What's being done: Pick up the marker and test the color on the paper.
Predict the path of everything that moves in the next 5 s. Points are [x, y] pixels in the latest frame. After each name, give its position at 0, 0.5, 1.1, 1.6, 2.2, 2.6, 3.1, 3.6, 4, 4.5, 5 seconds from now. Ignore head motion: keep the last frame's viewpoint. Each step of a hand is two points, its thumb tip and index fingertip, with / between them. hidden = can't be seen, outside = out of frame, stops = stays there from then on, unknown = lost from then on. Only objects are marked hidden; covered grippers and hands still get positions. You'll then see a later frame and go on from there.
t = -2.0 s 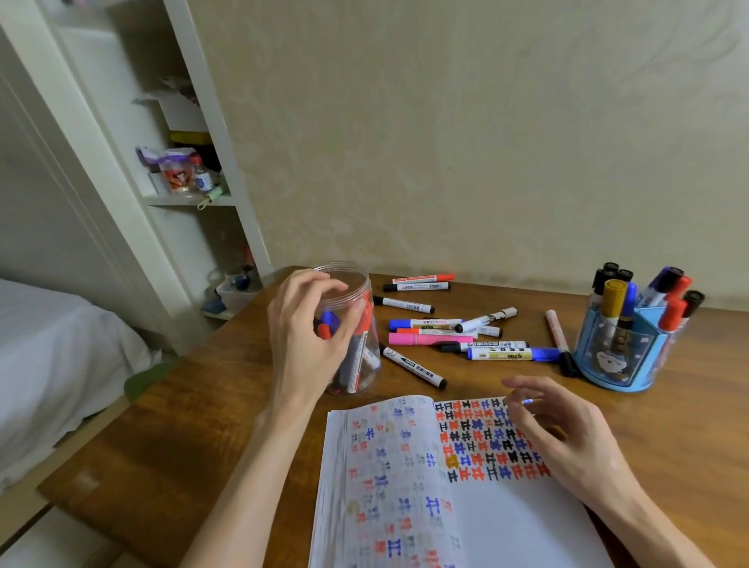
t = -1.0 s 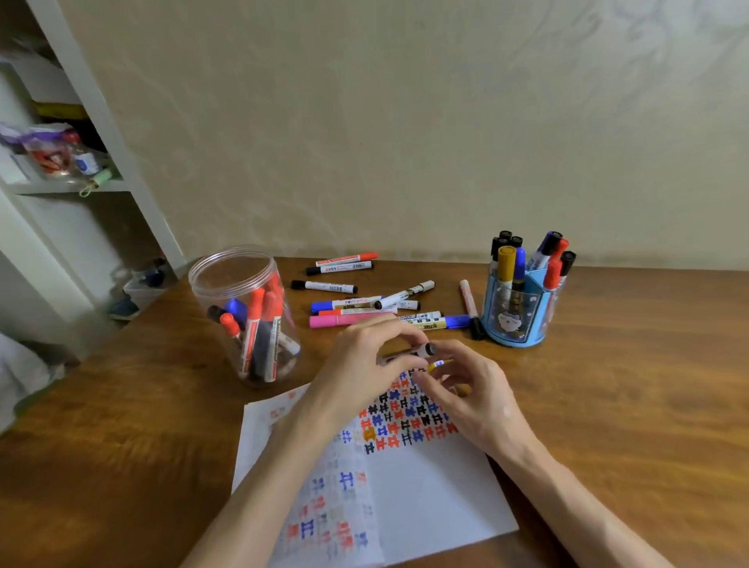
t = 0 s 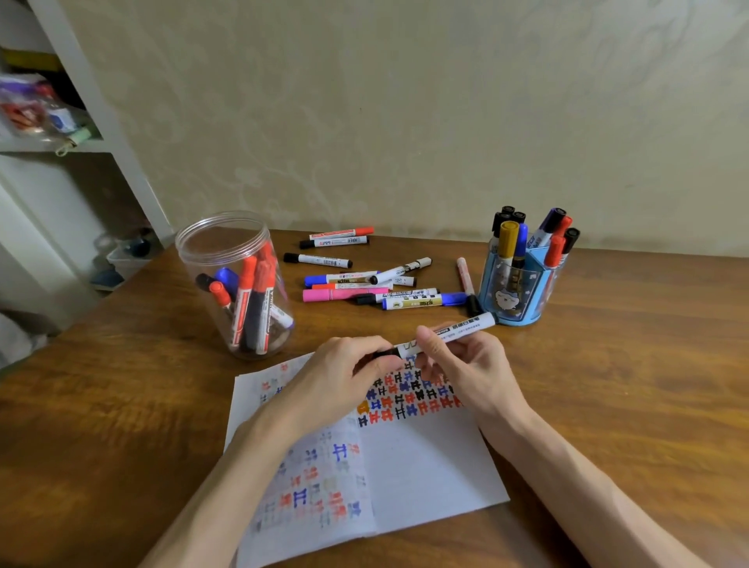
black-capped whiteboard marker: [433, 338] [419, 342] [434, 339] [436, 343] [477, 325] [476, 325] [471, 331] [441, 348] [433, 354] [426, 360] [429, 359]
open notebook: [364, 440] [364, 440] [364, 440] [364, 440] [360, 438] [365, 431] [380, 409] stops
left hand: [401, 357]/[408, 363] [383, 361]/[386, 387] [400, 366]/[393, 365] [391, 357]/[392, 385] [374, 465]/[366, 367] [376, 445]/[349, 342] [391, 417]/[365, 333] [383, 368]/[373, 335] [375, 375]/[369, 343] [362, 370]/[365, 346] [362, 371]/[365, 348]
right hand: [421, 328]/[419, 357] [401, 342]/[397, 355] [407, 330]/[412, 368] [414, 335]/[412, 357] [445, 315]/[446, 344] [447, 314]/[448, 344] [436, 323]/[442, 352] [400, 361]/[401, 367] [394, 365]/[398, 378] [388, 372]/[394, 386] [391, 371]/[398, 386]

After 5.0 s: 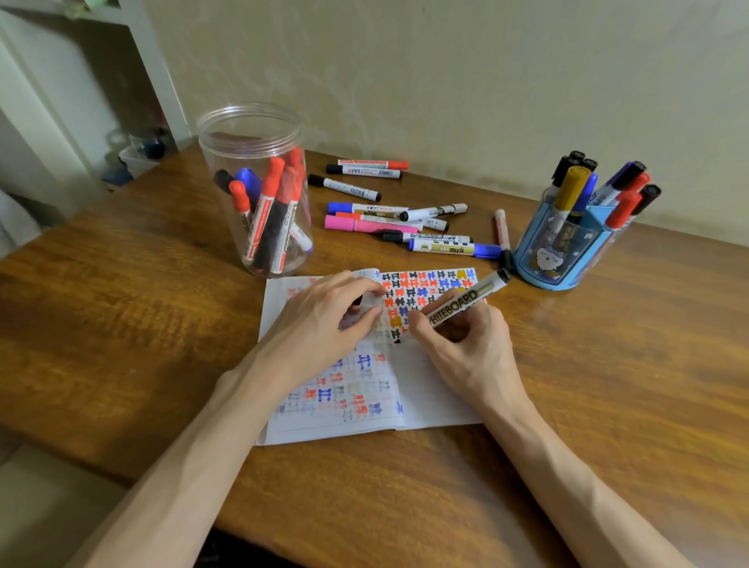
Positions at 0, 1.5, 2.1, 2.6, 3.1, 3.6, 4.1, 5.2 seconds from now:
black-capped whiteboard marker: [458, 305] [462, 306] [472, 292] [460, 295] [462, 297] [395, 287] [283, 100] hidden
left hand: [380, 307]/[386, 284] [370, 297]/[379, 267] [396, 314]/[395, 290] [400, 308]/[410, 283] [406, 309]/[415, 291] [378, 267]/[385, 258] [258, 43]/[234, 6] [207, 99]/[221, 81]
right hand: [413, 311]/[418, 328] [418, 310]/[420, 325] [453, 278]/[441, 307] [436, 302]/[428, 295] [436, 304]/[428, 295] [422, 322]/[423, 313] [413, 289]/[408, 267] [402, 242]/[390, 226]

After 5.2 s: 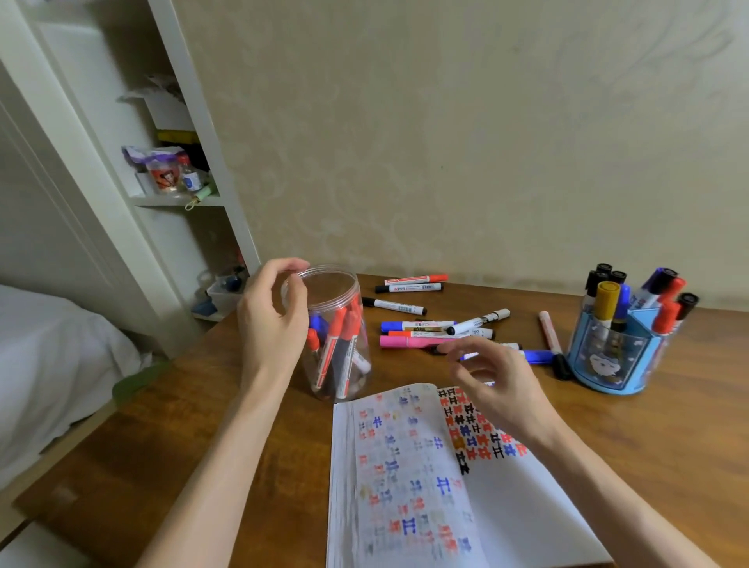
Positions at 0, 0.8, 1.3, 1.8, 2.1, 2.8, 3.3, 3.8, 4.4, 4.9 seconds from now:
blue-capped marker with gold label: [518, 356] [505, 363] [497, 352] [528, 380] [531, 398] [532, 403] [539, 402] [551, 404] [531, 421] [524, 423]
left hand: [295, 280]/[305, 266] [456, 380]/[469, 365] [492, 395]/[478, 371] [495, 417]/[501, 399] [493, 421]/[499, 427] [490, 424]/[482, 453] [493, 418]/[492, 448] [472, 406]/[478, 421] [476, 410]/[473, 422] [475, 416]/[470, 426]
right hand: [457, 365]/[444, 352] [511, 367]/[510, 349] [492, 355]/[492, 351] [504, 382]/[502, 387] [503, 385]/[501, 415] [505, 395]/[495, 416] [507, 395]/[499, 420] [510, 403]/[511, 426] [490, 428]/[493, 438] [485, 433]/[488, 446]

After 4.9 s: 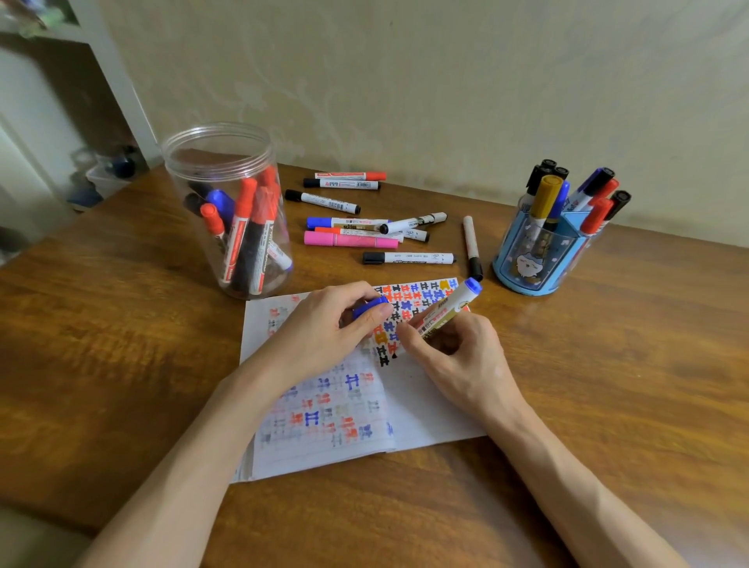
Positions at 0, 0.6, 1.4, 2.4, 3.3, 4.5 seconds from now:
blue-capped marker with gold label: [442, 312] [437, 315] [440, 314] [470, 299] [444, 302] [376, 283]
left hand: [393, 307]/[388, 317] [392, 308]/[386, 317] [391, 308]/[388, 316] [377, 311]/[387, 281] [393, 310]/[401, 290] [357, 263]/[357, 252]
right hand: [402, 324]/[403, 336] [399, 330]/[405, 346] [401, 329]/[406, 344] [432, 299]/[442, 294] [435, 302]/[425, 299] [414, 328]/[416, 306]

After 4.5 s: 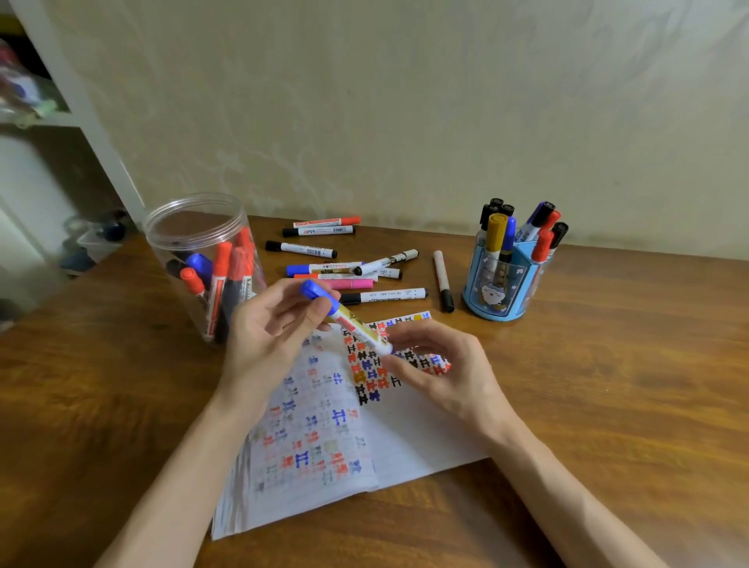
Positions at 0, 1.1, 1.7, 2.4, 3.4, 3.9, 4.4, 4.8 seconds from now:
blue-capped marker with gold label: [348, 319] [186, 198] [236, 283] stops
black-capped white marker with small print: [384, 295] [384, 295] [384, 295] [377, 285] [423, 325] [490, 296] [438, 330] [442, 327]
left hand: [327, 302]/[328, 291] [186, 185]/[164, 145] [243, 228]/[198, 191] [358, 297]/[351, 263] [395, 354]/[396, 330] [331, 316]/[345, 329] [354, 328]/[359, 321] [362, 332]/[362, 323]
right hand: [389, 358]/[391, 336] [387, 349]/[380, 330] [383, 348]/[377, 332] [397, 331]/[396, 315] [411, 314]/[407, 349] [476, 284]/[462, 316] [405, 331]/[406, 338] [406, 333]/[405, 341]

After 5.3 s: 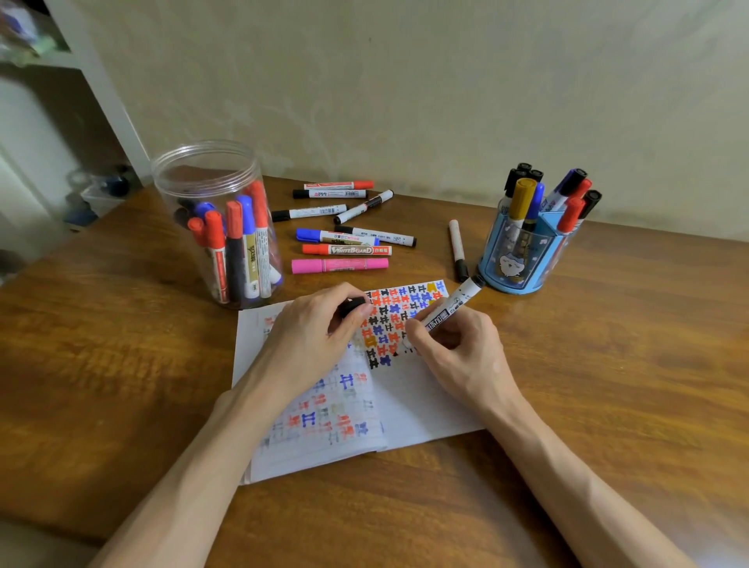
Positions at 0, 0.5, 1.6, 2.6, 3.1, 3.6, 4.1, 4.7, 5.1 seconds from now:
black-capped white marker with small print: [446, 309] [441, 309] [443, 311] [435, 307] [434, 298] [352, 299] [46, 401] hidden hidden
left hand: [368, 306]/[367, 298] [366, 306]/[365, 297] [362, 303]/[369, 279] [381, 322]/[392, 301] [386, 320]/[395, 305] [343, 276]/[343, 266] [27, 361]/[41, 340] outside outside
right hand: [410, 319]/[412, 329] [406, 320]/[412, 333] [408, 320]/[411, 331] [416, 315]/[411, 303] [412, 310]/[409, 299] [377, 344]/[377, 314] [231, 353]/[210, 325] [3, 475]/outside [134, 410]/[101, 391]

